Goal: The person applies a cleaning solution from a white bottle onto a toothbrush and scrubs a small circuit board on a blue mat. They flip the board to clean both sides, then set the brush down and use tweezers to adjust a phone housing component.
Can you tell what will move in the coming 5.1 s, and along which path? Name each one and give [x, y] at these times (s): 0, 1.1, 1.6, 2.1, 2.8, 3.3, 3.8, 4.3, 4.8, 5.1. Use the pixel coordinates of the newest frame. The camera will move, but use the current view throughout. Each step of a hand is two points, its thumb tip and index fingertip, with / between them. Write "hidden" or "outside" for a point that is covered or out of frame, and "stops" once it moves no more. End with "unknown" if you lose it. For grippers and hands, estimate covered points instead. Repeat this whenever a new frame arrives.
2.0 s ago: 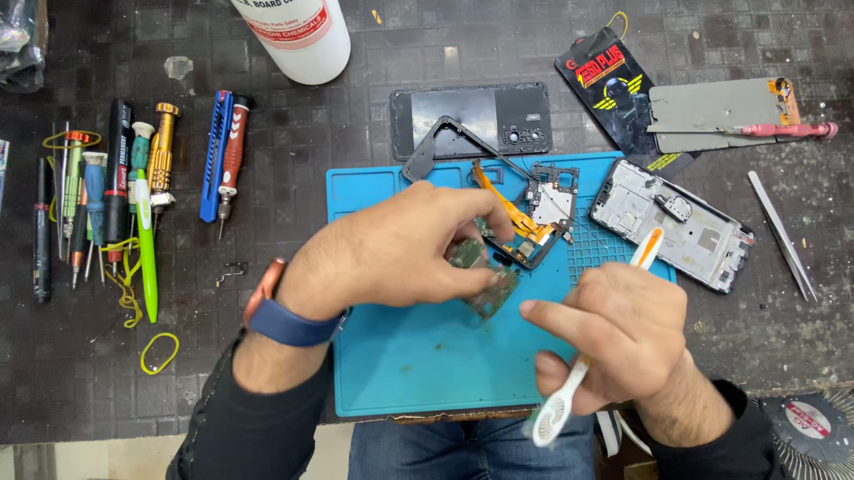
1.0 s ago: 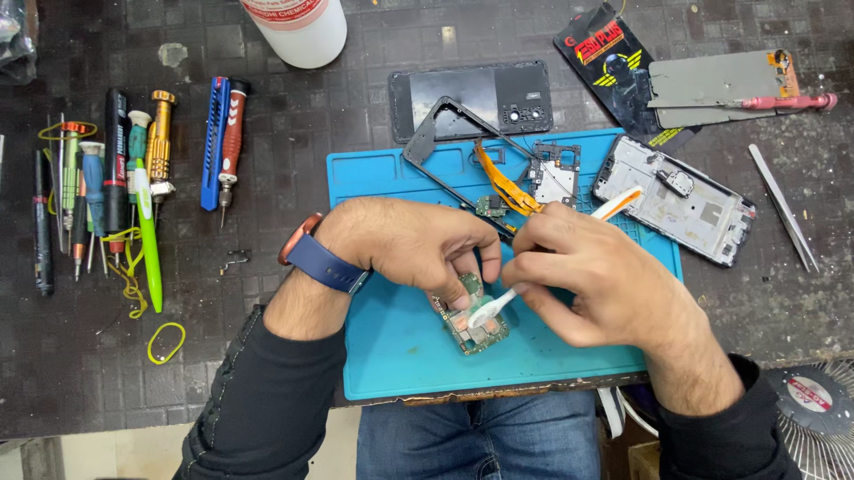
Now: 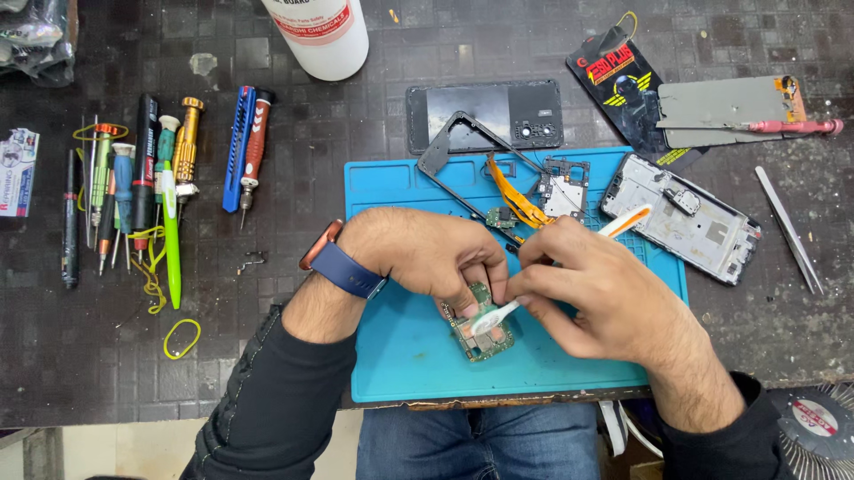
small green circuit board: [476, 323] [472, 323] [472, 323] [465, 320] [464, 320] [474, 325] [455, 327] [438, 316] [435, 291] [440, 285]
white and orange toothbrush: [562, 269] [558, 278] [563, 272] [534, 291] [535, 288] [578, 262] [723, 226] [697, 181] [744, 205] [796, 214]
left hand: [470, 320]/[498, 302] [467, 322]/[492, 304] [467, 320]/[491, 302] [467, 321]/[490, 301] [468, 321]/[489, 300] [466, 323]/[488, 296] [453, 322]/[487, 298] [435, 338]/[474, 297] [450, 300]/[453, 289] [453, 292]/[452, 275]
right hand: [527, 300]/[519, 289] [517, 319]/[522, 297] [506, 319]/[521, 300] [487, 338]/[497, 315] [483, 330]/[495, 313] [525, 267]/[540, 268] [731, 222]/[689, 215] [665, 178]/[661, 179] [727, 186]/[702, 169] [821, 179]/[791, 165]

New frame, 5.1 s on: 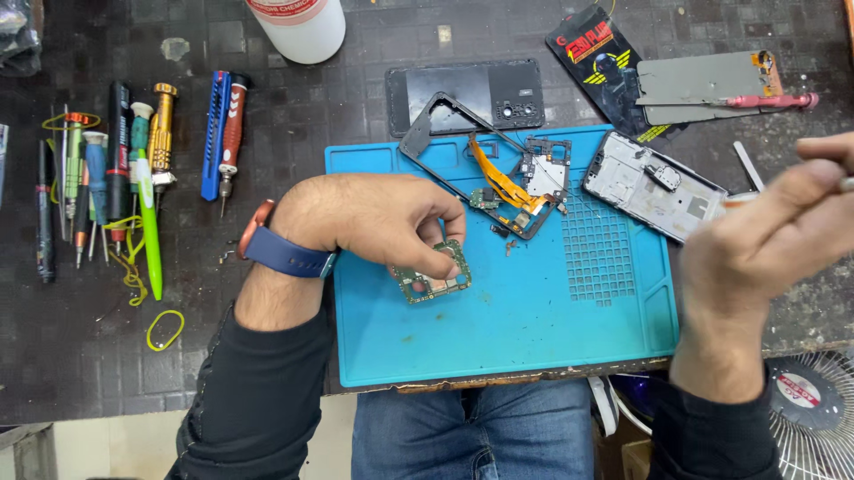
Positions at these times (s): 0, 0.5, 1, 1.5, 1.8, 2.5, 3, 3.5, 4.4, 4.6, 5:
small green circuit board: [432, 272] [430, 273] [425, 267] [410, 223] [414, 227] [419, 208] [421, 197] [425, 213] [465, 206] [476, 198] [476, 195]
white and orange toothbrush: [787, 193] [732, 221] [715, 246] [722, 261] [724, 263] [744, 249] [648, 380] [592, 390] [725, 213] [710, 215] [703, 225]
silver phone housing with black rim: [658, 191] [657, 197] [650, 213] [659, 200] [664, 200] [704, 182] [563, 318] [513, 320] stops
left hand: [446, 279]/[445, 262] [453, 280]/[445, 266] [449, 241]/[447, 237] [448, 195]/[430, 215] [455, 192]/[437, 205] [451, 173]/[433, 189] [452, 160]/[441, 170] [453, 170]/[444, 175] [454, 170]/[455, 162] [449, 167]/[458, 157] [451, 168]/[455, 155]
right hand: [812, 157]/[783, 144] [649, 251]/[712, 167] [643, 247]/[684, 181] [650, 240]/[675, 226] [651, 240]/[673, 235] [690, 233]/[714, 229] [584, 360]/[600, 350] [536, 370]/[541, 358] [685, 203]/[685, 193] [669, 211]/[669, 189] [657, 218]/[655, 191]

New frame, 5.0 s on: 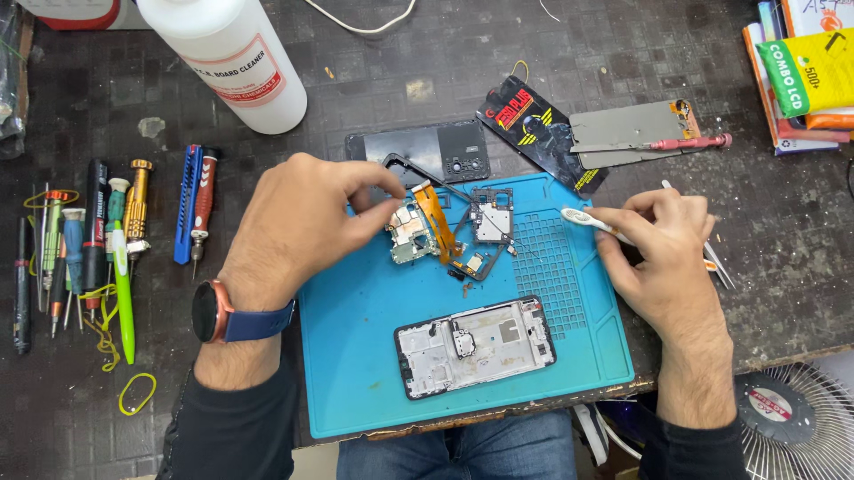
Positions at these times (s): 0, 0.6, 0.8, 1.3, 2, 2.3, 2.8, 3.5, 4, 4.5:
white and orange toothbrush: [635, 240] [775, 216] [697, 202] [665, 209] [638, 217] stops
metal tweezers: [706, 249] [706, 249] [706, 249] [706, 249] [706, 249] [706, 249] [708, 218] [547, 383] [475, 397] [464, 390]
small black and silver speaker module: [462, 341] [467, 339] [461, 340] [460, 337] [419, 254] [400, 216] [403, 214] [404, 206] stops
left hand: [397, 211]/[401, 199] [464, 359]/[466, 328] [459, 364]/[465, 331] [460, 358]/[459, 337] [462, 310]/[456, 293] [427, 222]/[413, 209] [427, 215]/[412, 203] [463, 267]/[443, 252] [436, 320]/[439, 307] [432, 327]/[439, 313]
right hand: [600, 237]/[593, 213] [760, 218]/[788, 170] [690, 212]/[711, 171] [651, 214]/[657, 178] [631, 224]/[631, 187] [685, 215]/[685, 184] [706, 214]/[706, 211] [578, 395]/[601, 391] [491, 420]/[515, 408] [458, 373]/[460, 361]

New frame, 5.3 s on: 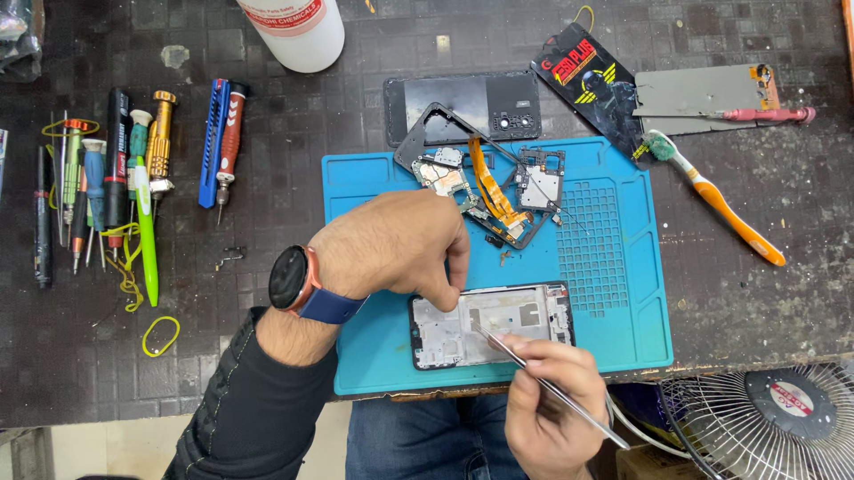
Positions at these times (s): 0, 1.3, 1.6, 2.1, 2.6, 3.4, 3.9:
metal tweezers: [554, 389] [525, 375] [521, 363] [526, 374] [507, 417] [516, 427] [505, 446]
right hand: [520, 367]/[537, 358] [501, 378]/[531, 360] [502, 369]/[516, 350] [498, 377]/[509, 365] [486, 402]/[503, 398] [489, 396]/[509, 397] [474, 396]/[488, 400]

